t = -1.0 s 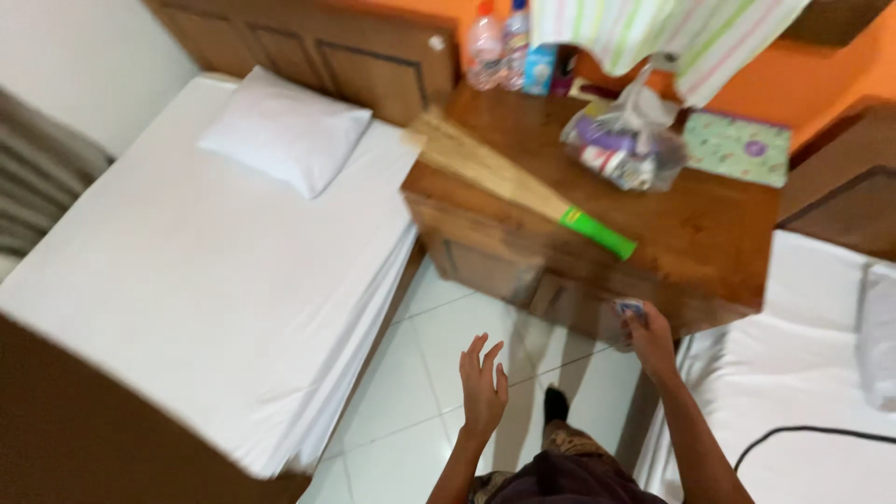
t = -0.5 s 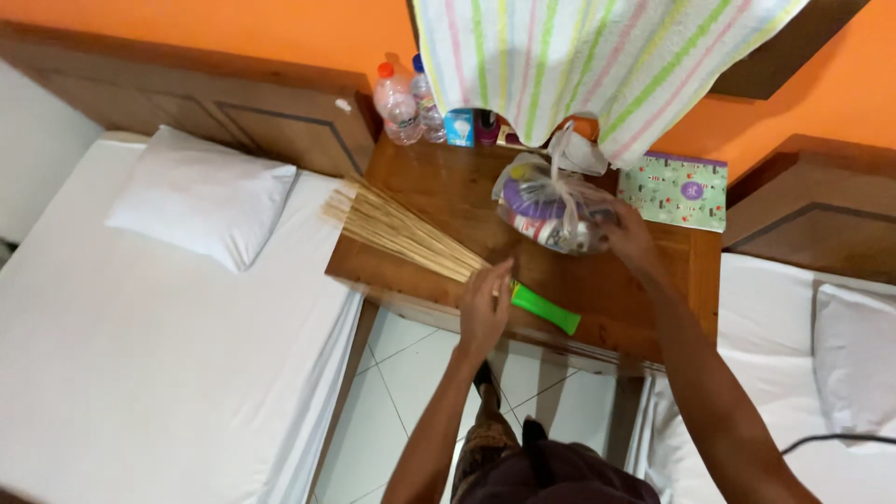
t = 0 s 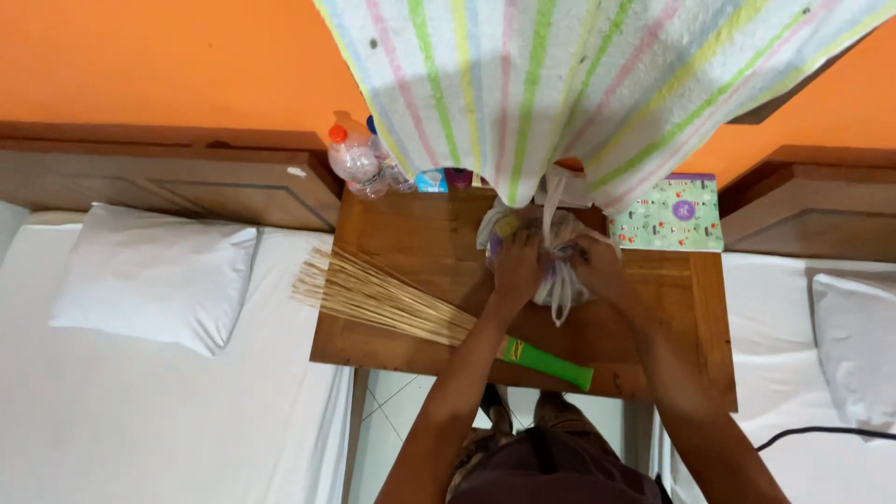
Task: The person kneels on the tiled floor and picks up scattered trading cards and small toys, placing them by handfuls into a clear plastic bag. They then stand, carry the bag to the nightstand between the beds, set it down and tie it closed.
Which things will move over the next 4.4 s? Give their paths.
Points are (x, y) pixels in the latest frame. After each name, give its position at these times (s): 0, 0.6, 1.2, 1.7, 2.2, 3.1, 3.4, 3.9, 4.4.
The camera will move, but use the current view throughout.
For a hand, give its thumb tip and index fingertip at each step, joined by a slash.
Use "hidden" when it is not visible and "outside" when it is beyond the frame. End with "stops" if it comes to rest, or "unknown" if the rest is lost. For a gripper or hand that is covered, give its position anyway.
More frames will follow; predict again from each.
clear plastic bag of cards and toys: (546, 246) (558, 257) (548, 271) (548, 268) (537, 276) (528, 282) (544, 269) (532, 281) (509, 303)
small blue and white trading cards: (599, 238) (619, 245) (622, 239) (638, 231) (556, 235) hidden hidden hidden hidden
left hand: (543, 256)/(537, 235) (534, 252)/(528, 234) (507, 254)/(510, 236) (506, 269)/(504, 259) (489, 259)/(485, 257) (478, 258)/(474, 249) (476, 288)/(470, 248) (471, 237)/(493, 241) (513, 265)/(509, 261)
right hand: (569, 253)/(563, 243) (615, 249)/(606, 242) (619, 242)/(610, 235) (633, 234)/(625, 230) (558, 237)/(545, 234) (543, 250)/(546, 241) (613, 213)/(608, 214) (570, 262)/(571, 265) (515, 237)/(510, 242)

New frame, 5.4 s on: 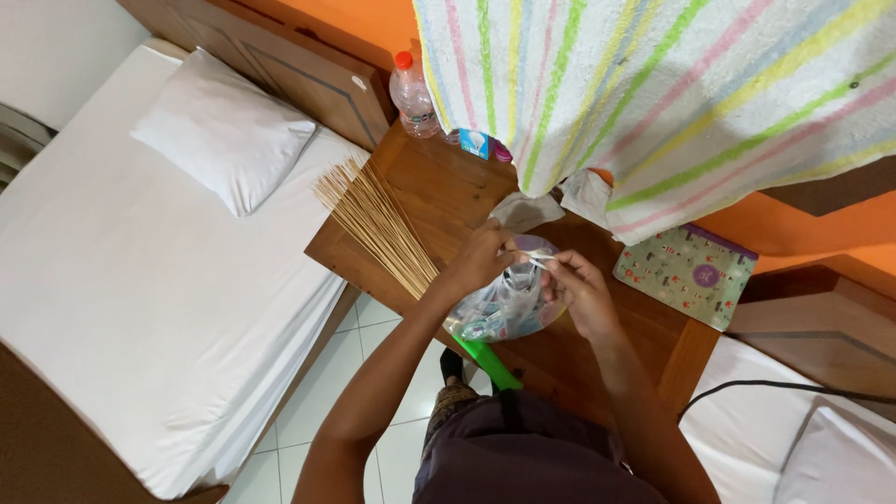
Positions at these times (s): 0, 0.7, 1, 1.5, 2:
clear plastic bag of cards and toys: (508, 297) (509, 291) (501, 291) (503, 281) (510, 241)
left hand: (527, 257)/(507, 254) (457, 262)/(454, 263) (464, 275)/(461, 269) (472, 254)/(479, 258) (518, 243)/(527, 233)
right hand: (553, 264)/(550, 268) (591, 270)/(589, 278) (579, 262)/(575, 267) (587, 250)/(581, 252) (532, 233)/(531, 236)

